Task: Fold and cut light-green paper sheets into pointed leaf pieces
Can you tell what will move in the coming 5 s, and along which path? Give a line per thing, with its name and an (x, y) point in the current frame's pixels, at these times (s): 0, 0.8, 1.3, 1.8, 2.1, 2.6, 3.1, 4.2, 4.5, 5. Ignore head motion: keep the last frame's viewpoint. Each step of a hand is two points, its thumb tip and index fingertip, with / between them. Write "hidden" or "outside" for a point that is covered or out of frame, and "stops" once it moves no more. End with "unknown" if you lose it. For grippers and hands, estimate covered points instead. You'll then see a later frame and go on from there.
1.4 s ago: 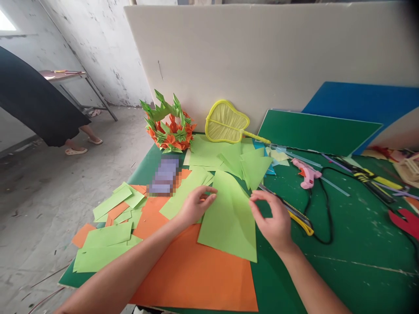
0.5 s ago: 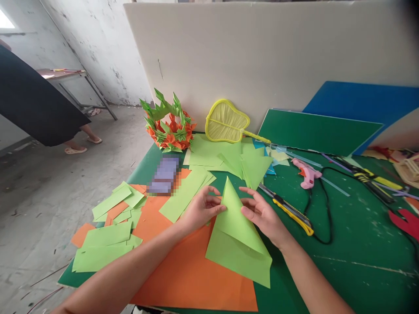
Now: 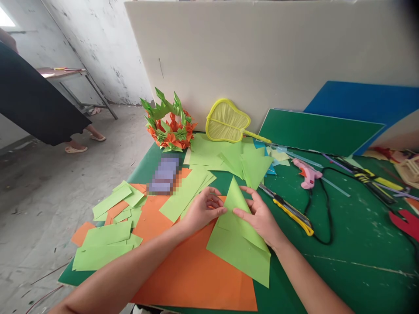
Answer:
left hand: (227, 209)/(219, 197) (220, 204)/(223, 206) (224, 216)/(222, 213) (219, 227)/(223, 208) (219, 227)/(222, 211) (219, 227)/(223, 210) (225, 213)/(218, 214) (224, 213)/(224, 205) stops
right hand: (235, 207)/(240, 188) (231, 215)/(221, 199) (228, 218)/(219, 200) (228, 218)/(219, 199) (228, 218)/(219, 199) (227, 218)/(219, 200) (228, 217)/(220, 199) (230, 190)/(226, 181) (237, 204)/(230, 194) (240, 216)/(240, 209)

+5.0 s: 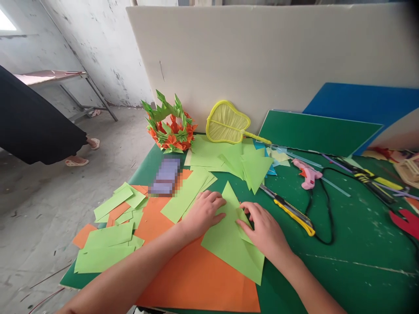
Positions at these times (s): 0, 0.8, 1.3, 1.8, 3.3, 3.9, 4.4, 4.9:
light-green paper sheet: (232, 234) (229, 222) (232, 215) (220, 221) (226, 206) (227, 205) stops
left hand: (226, 214)/(225, 204) (218, 192)/(220, 195) (204, 182)/(209, 182) (213, 198)/(222, 198) (220, 218)/(224, 207) (221, 207)/(227, 206) (220, 215)/(229, 209) (221, 215)/(229, 210)
right hand: (241, 217)/(241, 210) (243, 204)/(247, 196) (254, 225)/(251, 185) (246, 224)/(231, 229) (233, 206)/(243, 216) (236, 205)/(241, 213) (237, 205)/(237, 206) (237, 205)/(235, 203)

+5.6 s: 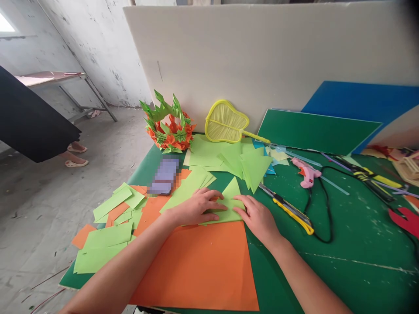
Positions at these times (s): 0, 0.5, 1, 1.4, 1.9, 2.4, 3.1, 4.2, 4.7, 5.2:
yellow utility knife: (293, 216) (293, 216) (293, 216) (293, 216) (293, 216) (293, 216) (293, 216) (278, 201) (270, 205) (274, 210)
right hand: (236, 206)/(234, 199) (236, 207)/(234, 198) (237, 207)/(233, 199) (250, 208)/(240, 208) (255, 215)/(241, 222) (237, 223)/(223, 223) (223, 232)/(201, 226) (275, 199)/(270, 186) (271, 206)/(260, 197) (260, 210)/(249, 204)

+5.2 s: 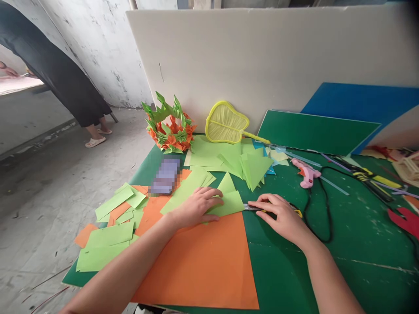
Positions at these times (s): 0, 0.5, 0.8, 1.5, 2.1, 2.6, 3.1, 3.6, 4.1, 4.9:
yellow utility knife: (274, 209) (273, 211) (273, 213) (264, 219) (261, 219) (259, 220) (252, 222) (247, 223) (243, 223) (285, 190)
left hand: (221, 219)/(224, 207) (215, 203)/(225, 206) (214, 203)/(224, 206) (214, 203)/(220, 208) (213, 203)/(216, 211) (209, 203)/(216, 211) (211, 203)/(217, 211) (211, 203)/(217, 211) (211, 203)/(217, 210) (226, 222)/(229, 203)
right hand: (260, 210)/(249, 204) (259, 211)/(248, 206) (259, 214)/(248, 208) (250, 216)/(238, 211) (253, 216)/(241, 210) (248, 216)/(240, 212) (239, 218)/(231, 214) (235, 220)/(227, 215) (230, 221)/(221, 216) (281, 191)/(282, 181)

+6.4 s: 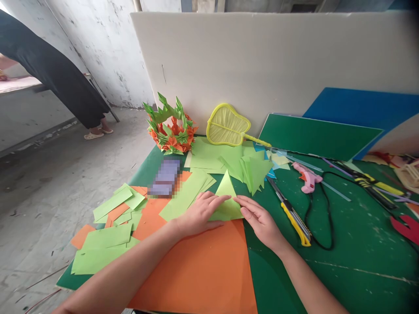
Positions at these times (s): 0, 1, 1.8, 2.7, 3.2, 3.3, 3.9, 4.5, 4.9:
light-green paper sheet: (225, 201) (233, 194) (237, 192) (235, 194) (234, 197) (234, 199) (224, 202) (222, 199) (220, 198)
light-green paper offcut strip: hidden (195, 187) (188, 193) (182, 194) stops
left hand: (224, 223)/(231, 198) (195, 186)/(200, 174) (202, 192)/(203, 177) (222, 216)/(225, 187) (208, 209)/(221, 188) (207, 209)/(220, 188) (218, 198)/(216, 191) (212, 191)/(214, 190) (211, 191)/(213, 191)
right hand: (241, 208)/(232, 199) (248, 203)/(244, 192) (251, 203)/(250, 187) (250, 203)/(251, 185) (245, 207)/(242, 195) (243, 209)/(240, 197) (240, 216)/(230, 203) (240, 213)/(231, 200) (238, 213)/(229, 199)

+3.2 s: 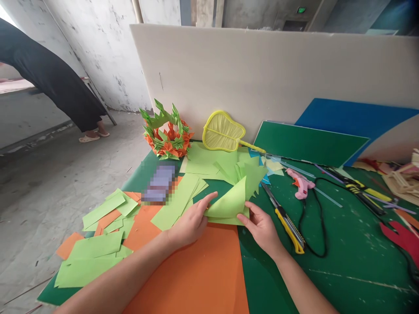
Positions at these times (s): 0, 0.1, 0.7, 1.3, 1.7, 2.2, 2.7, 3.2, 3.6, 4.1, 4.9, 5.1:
light-green paper sheet: (228, 204) (228, 206) (218, 209) (216, 206) (214, 205) (215, 205) (215, 207) (217, 209) (219, 210) (218, 209) (222, 211) (224, 214)
left hand: (202, 216)/(215, 195) (201, 216)/(214, 194) (211, 205)/(211, 197) (205, 198)/(209, 197) (205, 197)/(208, 197) (206, 198)/(208, 198) (206, 200)/(208, 197) (208, 205)/(210, 199) (209, 206)/(211, 198) (209, 206)/(210, 198) (209, 207)/(211, 201) (211, 209)/(213, 203)
right hand: (239, 214)/(237, 202) (237, 216)/(235, 203) (233, 224)/(224, 210) (234, 221)/(225, 207) (232, 221)/(223, 206) (232, 222)/(224, 207) (232, 222)/(223, 208) (235, 222)/(227, 209) (230, 245)/(229, 203) (229, 246)/(229, 203) (239, 228)/(235, 205) (240, 227)/(237, 205)

